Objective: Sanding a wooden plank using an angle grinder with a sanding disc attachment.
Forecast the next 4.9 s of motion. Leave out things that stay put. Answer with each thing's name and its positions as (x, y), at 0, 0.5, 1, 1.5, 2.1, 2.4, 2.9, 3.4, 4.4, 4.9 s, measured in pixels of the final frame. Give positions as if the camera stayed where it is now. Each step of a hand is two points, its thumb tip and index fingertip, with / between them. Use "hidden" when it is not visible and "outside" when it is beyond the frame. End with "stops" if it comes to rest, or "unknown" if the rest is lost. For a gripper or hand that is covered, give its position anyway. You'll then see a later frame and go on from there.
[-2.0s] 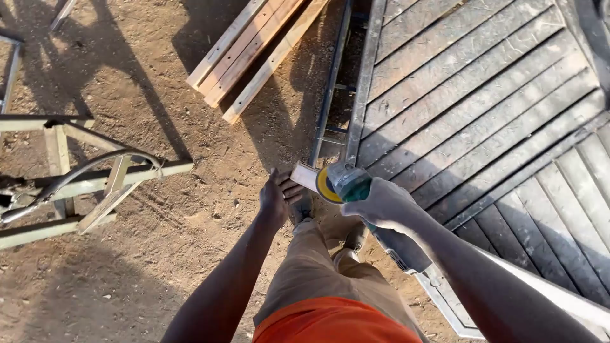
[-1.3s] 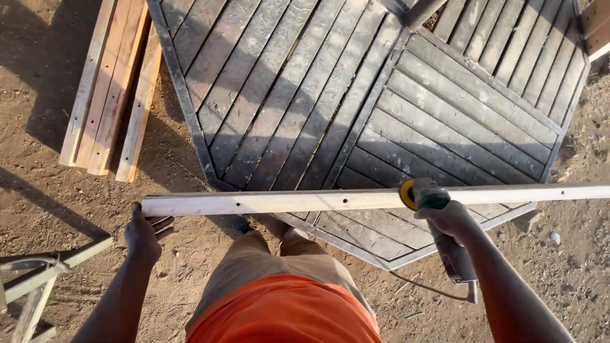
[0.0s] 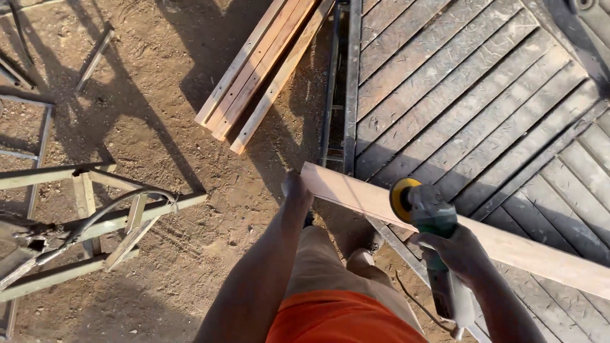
long pale wooden plank: (505, 248) (550, 251) (422, 221) (495, 244) (530, 261) (530, 257) (593, 252) (531, 225) outside (542, 244)
angle grinder with yellow sanding disc: (437, 243) (348, 179) (423, 201) (575, 271) outside outside (566, 290) (397, 180) (502, 216) outside
left hand: (295, 166)/(300, 169) (305, 171)/(311, 176) (301, 169)/(306, 174) (284, 169)/(292, 176) (292, 174)/(288, 180) (297, 166)/(288, 167) (314, 142)/(313, 160) (294, 154)/(309, 154) (306, 144)/(303, 154) (326, 150)/(305, 160)
right hand: (412, 242)/(420, 237) (318, 179)/(339, 179) (387, 197)/(415, 201) (543, 258)/(559, 267) outside outside (538, 279)/(546, 282) (367, 185)/(375, 182) (454, 213)/(474, 212) outside

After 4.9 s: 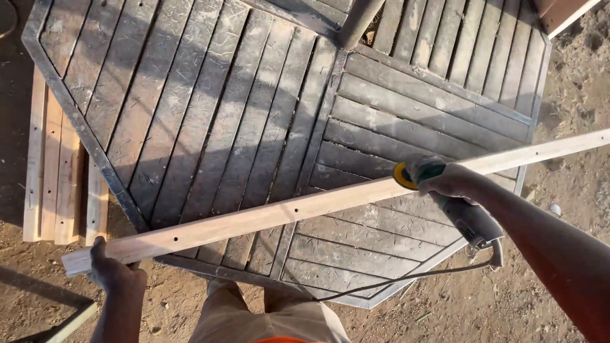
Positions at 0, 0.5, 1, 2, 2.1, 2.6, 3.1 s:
long pale wooden plank: (367, 192) (364, 190) (331, 189) (217, 232) (237, 229) (371, 175) (355, 182)
angle grinder with yellow sanding disc: (448, 195) (495, 204) (370, 225) (160, 231) (185, 225) (337, 202) (486, 164)
left hand: (102, 240)/(95, 257) (71, 245)/(72, 258) (73, 271)/(92, 258) (46, 277)/(84, 243) (43, 277)/(83, 243) (30, 269)/(78, 247) (71, 249)/(70, 264)
right hand: (421, 196)/(433, 189) (472, 199)/(491, 203) (348, 222)/(355, 219) (125, 243)/(156, 228) (150, 239)/(179, 226) (313, 207)/(328, 207) (465, 162)/(477, 156)

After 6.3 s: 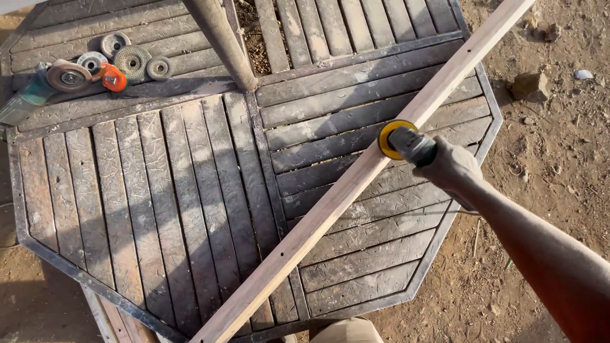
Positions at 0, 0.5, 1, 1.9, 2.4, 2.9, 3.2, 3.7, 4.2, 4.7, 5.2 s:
long pale wooden plank: hidden hidden (336, 194) outside outside outside outside outside outside outside outside
angle grinder with yellow sanding disc: (424, 157) (448, 221) outside outside outside outside outside outside outside outside outside
right hand: (412, 170)/(433, 149) (429, 225)/(441, 208) outside outside outside outside outside outside outside outside outside

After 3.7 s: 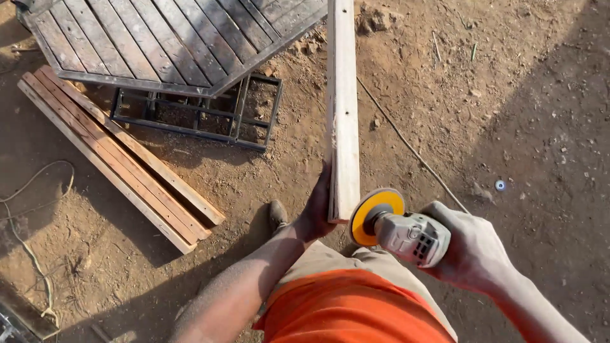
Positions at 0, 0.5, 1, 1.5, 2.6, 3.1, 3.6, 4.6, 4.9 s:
long pale wooden plank: (342, 62) (375, 72) (377, 69) (372, 28) (381, 57) (383, 56) (376, 52) (370, 54) (372, 58)
angle grinder with yellow sanding disc: (415, 236) (468, 248) (463, 248) (468, 223) (446, 246) (446, 246) (454, 241) (445, 242) (453, 249)
left hand: (327, 168)/(358, 170) (360, 174)/(390, 176) (362, 172)/(393, 175) (348, 173)/(390, 179) (382, 164)/(395, 161) (381, 161)/(397, 161) (370, 168)/(394, 165) (372, 158)/(380, 160) (371, 155)/(387, 159)
right hand: (409, 266)/(421, 231) (470, 262)/(462, 233) (464, 261)/(465, 237) (467, 252)/(482, 224) (443, 267)/(454, 238) (446, 272)/(458, 239) (456, 272)/(471, 243) (442, 268)/(453, 237) (448, 274)/(460, 246)

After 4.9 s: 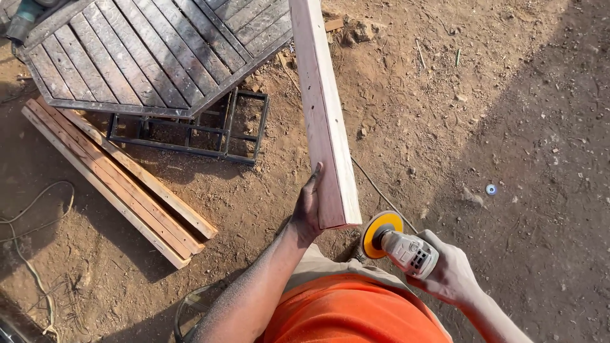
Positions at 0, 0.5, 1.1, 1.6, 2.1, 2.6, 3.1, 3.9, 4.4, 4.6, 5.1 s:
long pale wooden plank: (316, 71) (315, 73) (294, 73) (291, 74) (301, 77) (309, 85) (310, 87) (311, 93) (311, 89) (300, 89) (294, 91)
angle grinder with yellow sanding disc: (410, 252) (403, 248) (398, 240) (386, 250) (376, 247) (383, 254) (378, 258) (379, 259) (380, 250) (379, 255) (359, 246)
left hand: (322, 165)/(343, 166) (317, 165)/(340, 166) (279, 170)/(332, 167) (299, 169)/(323, 170) (312, 170)/(330, 168) (318, 164)/(332, 157) (316, 156)/(333, 155) (319, 155)/(337, 157) (311, 155)/(336, 156) (296, 158)/(324, 156) (291, 172)/(315, 161)
right hand: (405, 276)/(417, 249) (403, 272)/(414, 244) (389, 268)/(400, 234) (383, 272)/(391, 247) (369, 271)/(379, 246) (376, 276)/(386, 247) (375, 284)/(383, 253) (376, 284)/(385, 252) (371, 271)/(379, 243) (373, 279)/(380, 251) (361, 276)/(362, 238)

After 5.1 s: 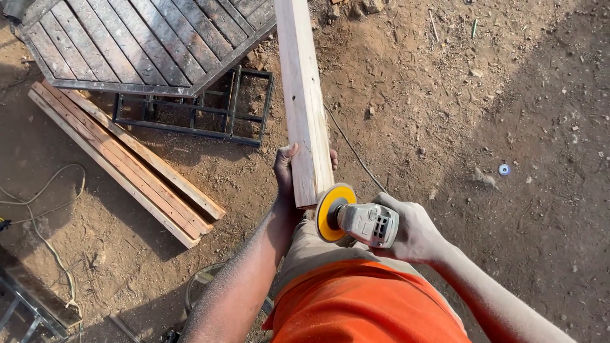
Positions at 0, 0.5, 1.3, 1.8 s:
long pale wooden plank: (299, 62) (283, 59) (230, 14) outside
angle grinder with yellow sanding disc: (367, 223) (391, 213) (409, 76) outside
left hand: (297, 148)/(322, 137) (276, 156)/(309, 149) (202, 167)/(206, 173) (181, 139)/(162, 151)
right hand: (369, 252)/(370, 215) (394, 239)/(400, 203) (393, 79)/(400, 72) outside

